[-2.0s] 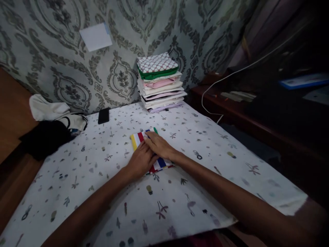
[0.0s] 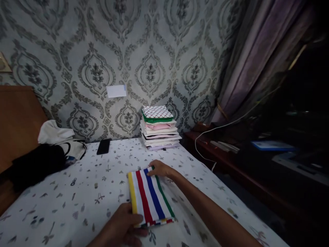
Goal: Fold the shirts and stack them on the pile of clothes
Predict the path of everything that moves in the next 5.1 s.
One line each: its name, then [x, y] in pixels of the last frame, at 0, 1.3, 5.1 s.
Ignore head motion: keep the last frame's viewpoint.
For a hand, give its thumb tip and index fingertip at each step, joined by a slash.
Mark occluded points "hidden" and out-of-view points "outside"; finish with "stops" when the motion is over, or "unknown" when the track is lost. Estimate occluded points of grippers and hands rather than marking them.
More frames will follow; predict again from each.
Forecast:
multicolor striped shirt: [149, 196] [124, 188] [153, 111]
left hand: [146, 214]/[140, 208] [123, 197]/[110, 180] [130, 127]/[129, 123]
right hand: [149, 173]/[149, 170] [126, 179]/[132, 168] [154, 105]/[156, 107]

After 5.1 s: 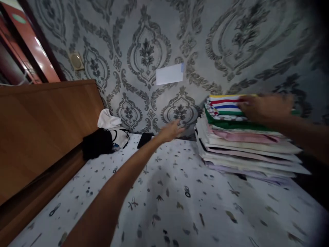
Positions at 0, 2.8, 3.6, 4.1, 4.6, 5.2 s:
multicolor striped shirt: [232, 105] [242, 106] stops
white sleeveless top with black stripes: [120, 138] hidden hidden hidden outside outside
black garment: [98, 143] [98, 138] [97, 140] [100, 139] [97, 141] [92, 150]
plain white garment: [108, 120] [108, 120] [108, 124] [116, 126] stops
left hand: [181, 129]/[180, 122] [107, 122]/[107, 121] [100, 119]/[99, 119] [116, 144]/[120, 141] [115, 148]/[121, 145] [144, 209]/[151, 209]

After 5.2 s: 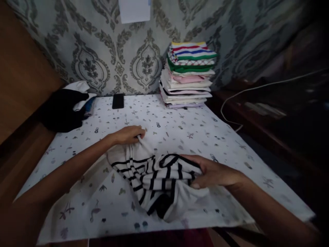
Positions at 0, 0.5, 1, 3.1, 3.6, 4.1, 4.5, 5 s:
white sleeveless top with black stripes: [159, 178] [139, 166] [142, 171] [144, 160] [146, 167] [146, 165] [145, 166] [142, 160]
right hand: [193, 186]/[166, 163] [286, 170]/[267, 157] [193, 120]/[195, 117] [207, 155]/[207, 148] [215, 178]/[211, 166] [164, 218]/[156, 211] [169, 219]/[163, 215] [152, 126]/[147, 120]

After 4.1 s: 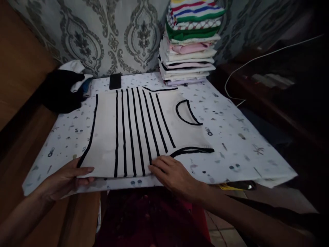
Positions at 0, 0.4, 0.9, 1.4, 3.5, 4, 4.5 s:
left hand: [97, 166]/[95, 156] [89, 159]/[86, 152] [129, 103]/[129, 97] [116, 89]/[116, 89] [116, 161]/[127, 154] [108, 91]/[108, 90] [120, 90]/[118, 91]
right hand: [156, 173]/[149, 169] [158, 171]/[154, 170] [149, 102]/[145, 97] [154, 89]/[150, 87] [203, 144]/[196, 137] [176, 91]/[173, 84] [179, 90]/[177, 88]

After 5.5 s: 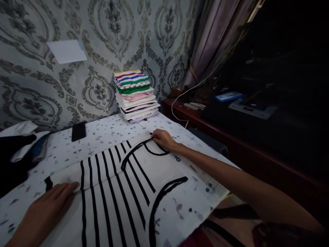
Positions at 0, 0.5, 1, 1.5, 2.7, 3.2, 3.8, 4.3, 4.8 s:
white sleeveless top with black stripes: [113, 196] [111, 199] [119, 197] [116, 199] [115, 203] [108, 204] [109, 209] [111, 204] [116, 202]
left hand: [70, 195]/[76, 185] [69, 191]/[73, 189] [43, 179]/[48, 177] [49, 177]/[48, 180] [77, 178]/[71, 167] unknown
right hand: [155, 139]/[152, 138] [148, 130]/[148, 129] [146, 133]/[146, 132] [109, 185]/[105, 186] [136, 143]/[137, 135] [163, 165]/[160, 160] [153, 176]/[149, 173] [148, 132]/[151, 136] [145, 130]/[147, 133]

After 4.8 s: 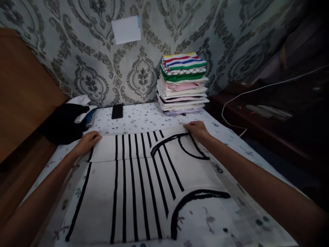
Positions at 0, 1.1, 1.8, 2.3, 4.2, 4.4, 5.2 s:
white sleeveless top with black stripes: [141, 182] [140, 180] [140, 179] [138, 163] [138, 159] [140, 160] [141, 159]
left hand: [102, 137]/[99, 141] [103, 237]/[107, 221] [98, 240]/[106, 235] [93, 169]/[93, 174] unknown
right hand: [183, 126]/[185, 130] [191, 198]/[182, 186] [172, 213]/[159, 215] [152, 168]/[163, 174] [216, 159]/[208, 159] [216, 169]/[215, 174] [209, 164]/[206, 157]

